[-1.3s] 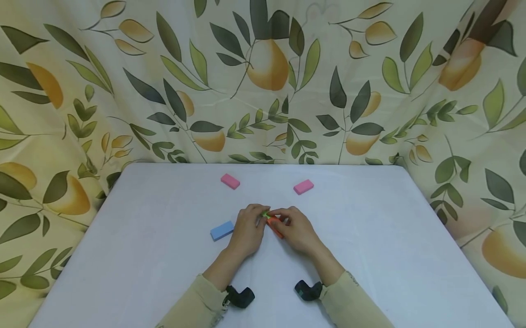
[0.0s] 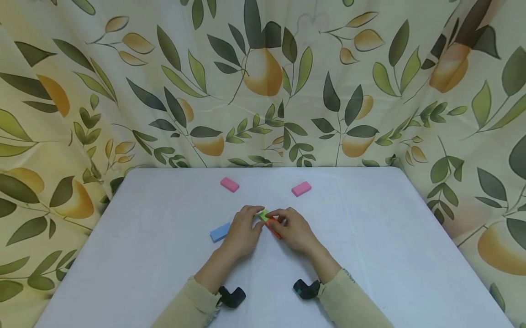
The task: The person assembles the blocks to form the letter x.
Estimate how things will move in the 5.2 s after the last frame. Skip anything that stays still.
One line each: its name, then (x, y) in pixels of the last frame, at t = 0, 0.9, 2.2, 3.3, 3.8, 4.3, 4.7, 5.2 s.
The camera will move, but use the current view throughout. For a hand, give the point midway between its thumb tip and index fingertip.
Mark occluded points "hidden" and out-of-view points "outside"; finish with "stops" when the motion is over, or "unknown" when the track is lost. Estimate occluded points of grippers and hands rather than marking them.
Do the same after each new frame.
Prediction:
left hand: (274, 215) (262, 217) (243, 224) (234, 231) (234, 232) (235, 232) stops

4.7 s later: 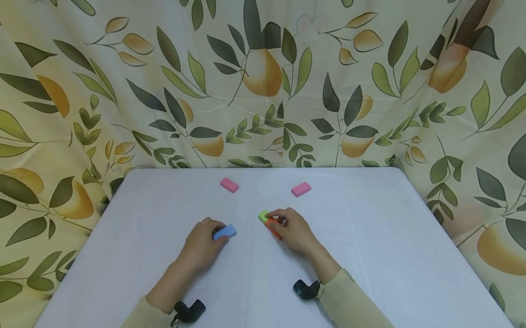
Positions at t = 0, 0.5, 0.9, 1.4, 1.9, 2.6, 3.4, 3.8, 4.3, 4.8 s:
blue rectangular block: (224, 232) (227, 232) (229, 231) (232, 231) (235, 230) (237, 230) (240, 230) (242, 228) stops
left hand: (236, 233) (239, 232) (241, 232) (243, 231) (247, 230) (249, 231) (252, 230) (254, 228) stops

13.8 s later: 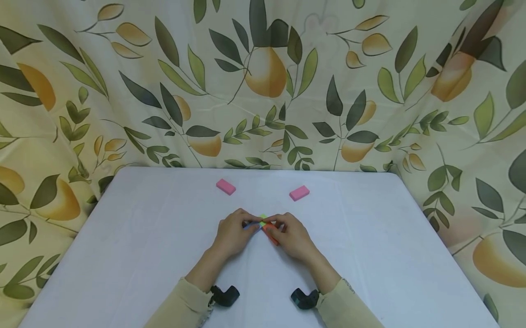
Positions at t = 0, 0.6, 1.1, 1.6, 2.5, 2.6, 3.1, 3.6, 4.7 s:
right hand: (275, 226) (274, 226) (274, 226) (274, 226) (277, 223) (278, 223) (283, 218) (289, 214) (309, 200)

